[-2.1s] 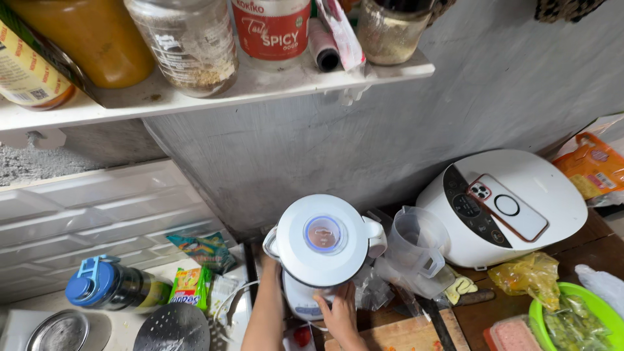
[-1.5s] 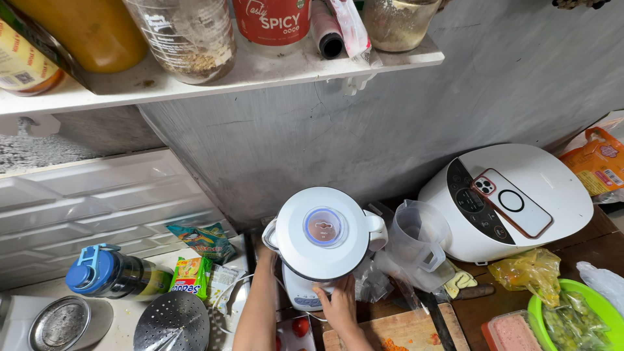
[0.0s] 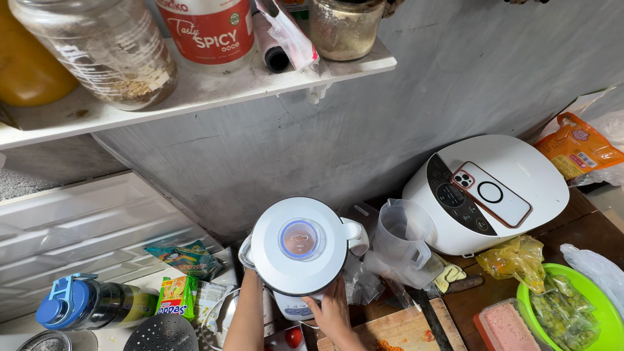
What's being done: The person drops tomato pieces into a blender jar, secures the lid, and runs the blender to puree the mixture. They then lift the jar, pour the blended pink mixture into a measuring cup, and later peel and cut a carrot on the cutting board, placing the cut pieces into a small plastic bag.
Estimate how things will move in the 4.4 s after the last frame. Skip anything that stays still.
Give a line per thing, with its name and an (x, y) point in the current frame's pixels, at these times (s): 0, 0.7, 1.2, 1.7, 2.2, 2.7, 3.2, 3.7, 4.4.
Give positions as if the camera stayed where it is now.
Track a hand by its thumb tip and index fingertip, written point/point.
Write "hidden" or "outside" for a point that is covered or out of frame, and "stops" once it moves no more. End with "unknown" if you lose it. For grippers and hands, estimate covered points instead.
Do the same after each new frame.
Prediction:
clear blender jar with white lid and handle: (299, 251) (299, 251) (299, 251) (299, 251) (298, 253) (304, 241) (295, 228) (327, 233) (587, 340)
left hand: (277, 232)/(277, 226) (267, 230)/(267, 225) (269, 238)/(267, 234) (291, 280)/(266, 257) (327, 277)/(270, 262) (328, 277)/(274, 263) (327, 271)/(275, 257) (327, 272)/(273, 258) (407, 228)/(365, 215)
right hand: (303, 297)/(330, 272) (308, 295)/(325, 276) (305, 294)/(321, 283) (360, 250)/(380, 220) (344, 222)/(344, 227) (348, 220)/(339, 210) (308, 189)/(307, 185) (351, 165)/(357, 164) outside

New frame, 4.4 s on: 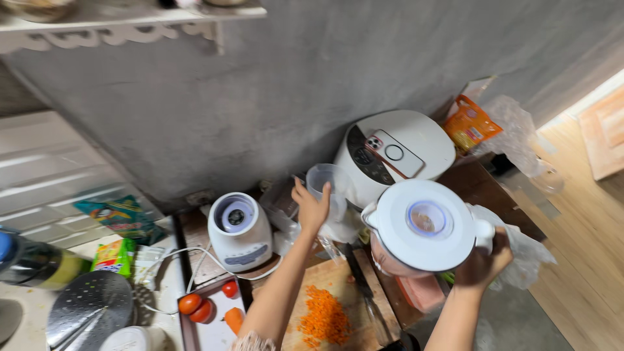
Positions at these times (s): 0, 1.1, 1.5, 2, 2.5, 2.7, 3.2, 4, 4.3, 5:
clear blender jar with white lid and handle: (421, 232) (412, 291) (392, 299) (396, 315) (381, 308) (376, 307) (354, 305) (336, 306) (331, 304) (323, 302)
clear plastic measuring cup: (328, 189) (292, 291) (296, 305) stops
left hand: (328, 186)/(295, 179) (272, 295)/(265, 262) (325, 296)/(316, 291) (359, 299)/(337, 300) (342, 280)/(321, 287) (335, 275)/(314, 278) (297, 268)/(280, 278) (274, 274)/(265, 286) (268, 273)/(264, 284) (248, 279)/(250, 287)
right hand: (472, 227)/(474, 234) (442, 272)/(453, 280) (426, 275)/(435, 276) (429, 281)/(435, 286) (412, 280)/(427, 280) (413, 273)/(426, 271) (405, 253)/(403, 254) (386, 245)/(383, 246) (379, 243)/(377, 244) (361, 237)/(354, 238)

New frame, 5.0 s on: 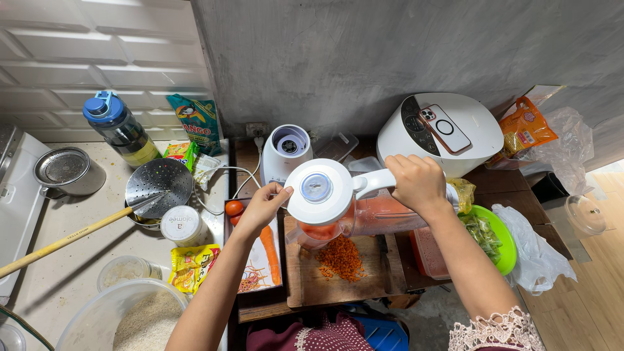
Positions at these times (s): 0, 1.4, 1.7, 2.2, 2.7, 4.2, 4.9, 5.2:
clear blender jar with white lid and handle: (359, 203) (343, 198) (348, 199) (400, 186) (402, 170) (372, 140) stops
left hand: (291, 189)/(288, 197) (260, 203)/(261, 212) (287, 195)/(287, 204) (372, 175)/(366, 171) (372, 143)/(359, 133) (303, 186)/(304, 192) (317, 187)/(331, 184) (344, 198)/(344, 179)
right hand: (400, 173)/(395, 170) (347, 162)/(349, 165) (386, 169)/(381, 161) (453, 172)/(460, 174) (446, 170)/(451, 171) (382, 165)/(406, 162) (342, 205)/(329, 182) (361, 178)/(332, 165)

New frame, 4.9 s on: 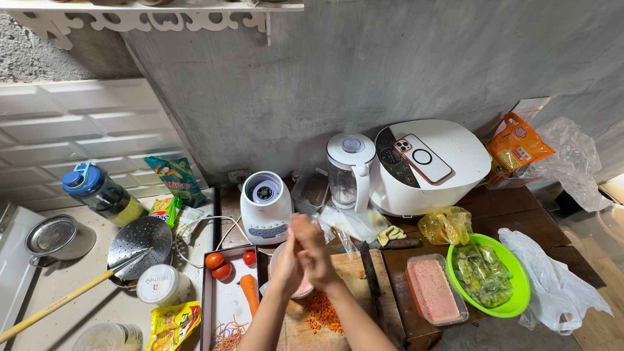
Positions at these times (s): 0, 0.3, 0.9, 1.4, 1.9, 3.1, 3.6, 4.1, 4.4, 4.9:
clear plastic measuring cup: (291, 270) (291, 270) (291, 270) (298, 272) (293, 274) (277, 288) stops
small narrow clear plastic bag: hidden hidden hidden hidden hidden (318, 258) (295, 297) (283, 313) (284, 321) (265, 314)
left hand: (287, 231)/(305, 225) (304, 245)/(309, 222) (252, 291)/(255, 286) (270, 298)/(262, 284) (270, 306)/(265, 298) (304, 312)/(295, 306) (296, 303)/(297, 302) (285, 320)/(286, 317) (286, 326)/(289, 319) (285, 325)/(276, 317)
right hand: (306, 252)/(295, 226) (323, 221)/(299, 208) (367, 248)/(355, 244) (321, 262)/(320, 249) (312, 253)/(307, 241) (321, 259)/(327, 258) (301, 290)/(294, 290) (281, 310)/(294, 299) (288, 320)/(287, 314) (295, 327)/(293, 318)

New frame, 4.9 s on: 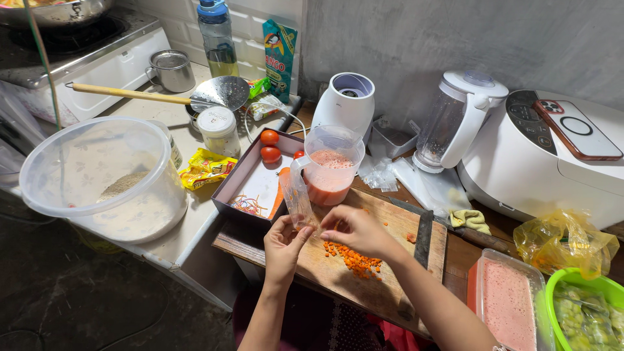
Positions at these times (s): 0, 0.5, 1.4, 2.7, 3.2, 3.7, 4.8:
clear plastic measuring cup: (331, 165) (331, 165) (331, 165) (331, 165) (331, 165) (330, 165) (376, 177)
small narrow clear plastic bag: (298, 202) (293, 200) (295, 222) (306, 226) (299, 224) (269, 231) (306, 203)
left hand: (311, 230)/(306, 218) (311, 231)/(306, 214) (300, 223)/(310, 222) (316, 236)/(316, 230) (309, 234)/(309, 231) (279, 230)/(284, 222) (317, 203)/(308, 211)
right hand: (323, 234)/(325, 227) (324, 240)/(328, 238) (322, 247)/(325, 246) (316, 230)/(315, 212) (313, 230)/(315, 220) (283, 192)/(294, 170) (424, 164)/(426, 180)

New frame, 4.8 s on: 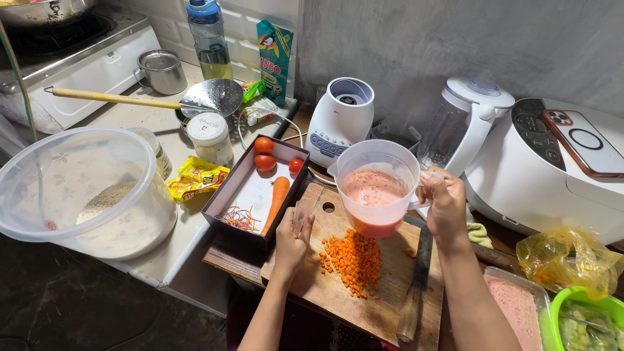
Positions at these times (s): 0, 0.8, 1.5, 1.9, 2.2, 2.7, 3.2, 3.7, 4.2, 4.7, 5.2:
clear plastic measuring cup: (376, 189) (381, 204) (380, 200) (379, 200) (379, 200) (380, 199) (379, 200) (378, 200) (376, 201) (371, 198) (349, 183)
small narrow clear plastic bag: (302, 214) (316, 220) (319, 220) (319, 221) (319, 222) (318, 222) (317, 222) (317, 222) (316, 223) (310, 221) (310, 223)
left hand: (313, 215)/(305, 223) (324, 219)/(319, 214) (326, 221)/(323, 217) (325, 219)/(322, 215) (327, 219)/(321, 217) (327, 220)/(326, 214) (327, 221)/(325, 213) (327, 220)/(325, 213) (327, 220)/(319, 221) (324, 218)/(315, 223) (329, 230)/(320, 221)
right hand: (426, 176)/(429, 193) (415, 180)/(425, 194) (404, 171)/(406, 182) (402, 170)/(400, 179) (401, 171)/(400, 180) (399, 171)/(401, 180) (397, 171)/(404, 182) (396, 171)/(403, 182) (398, 171)/(401, 183) (416, 171)/(426, 184) (393, 170)/(396, 185)

